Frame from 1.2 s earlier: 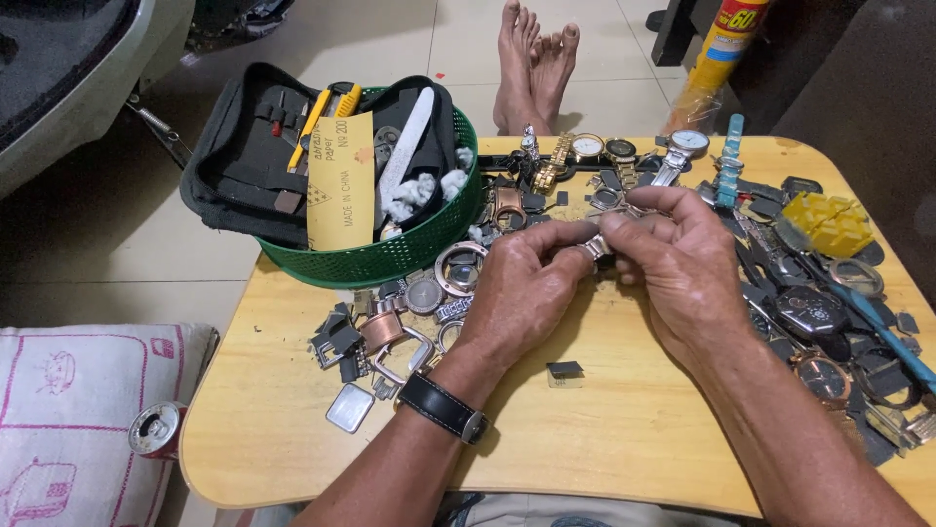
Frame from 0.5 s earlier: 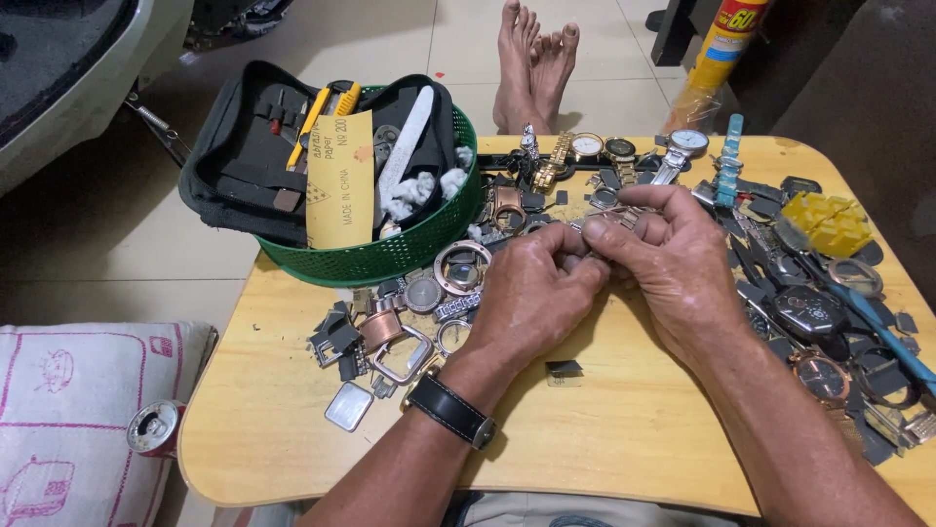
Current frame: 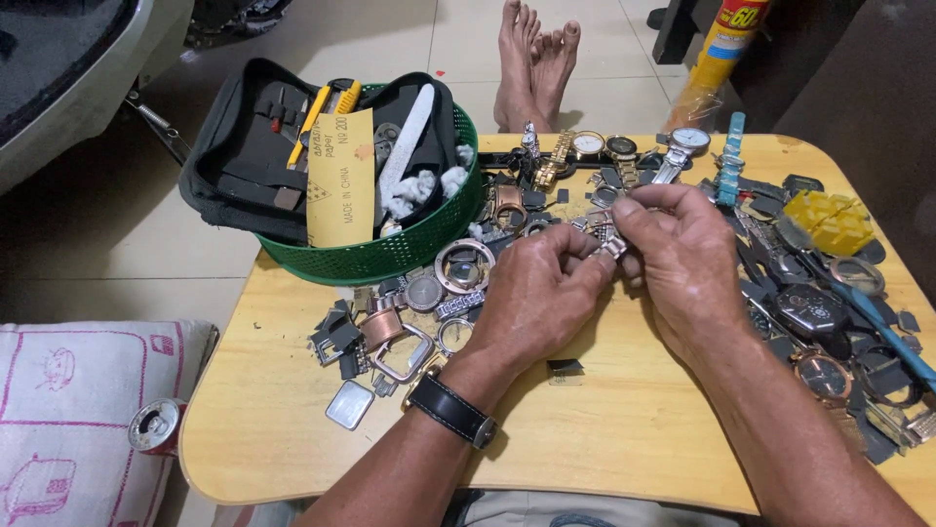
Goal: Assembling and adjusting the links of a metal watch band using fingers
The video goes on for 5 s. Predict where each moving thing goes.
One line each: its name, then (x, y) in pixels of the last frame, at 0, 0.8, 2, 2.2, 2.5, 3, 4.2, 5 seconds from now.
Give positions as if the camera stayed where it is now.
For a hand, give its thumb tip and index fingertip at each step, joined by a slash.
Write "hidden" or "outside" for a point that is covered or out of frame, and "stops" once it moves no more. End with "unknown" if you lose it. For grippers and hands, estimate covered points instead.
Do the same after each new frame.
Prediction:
left hand: (597, 266)/(603, 265) (585, 241)/(593, 240) (595, 255)/(600, 243) (582, 246)/(582, 215) (595, 258)/(599, 228) (569, 236)/(580, 248) (582, 260)/(596, 244) (583, 249)/(596, 252)
right hand: (620, 204)/(641, 191) (621, 207)/(647, 183) (614, 208)/(635, 190) (603, 214)/(636, 190) (626, 204)/(645, 192) (616, 208)/(636, 198) (599, 214)/(628, 192) (610, 211)/(629, 196)

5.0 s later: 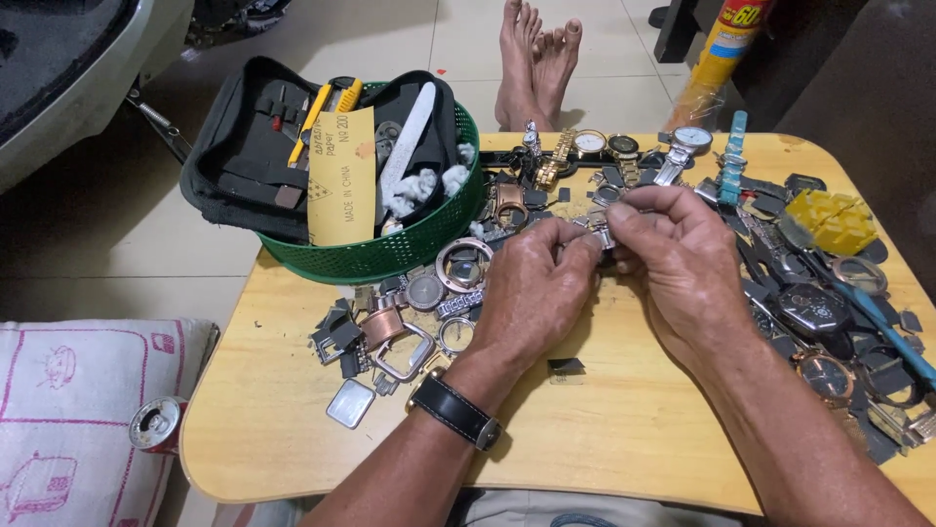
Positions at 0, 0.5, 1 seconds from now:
left hand: (584, 248)/(598, 252) (580, 232)/(586, 243) (576, 226)/(588, 244)
right hand: (612, 211)/(631, 196) (602, 219)/(615, 209) (599, 218)/(616, 202)

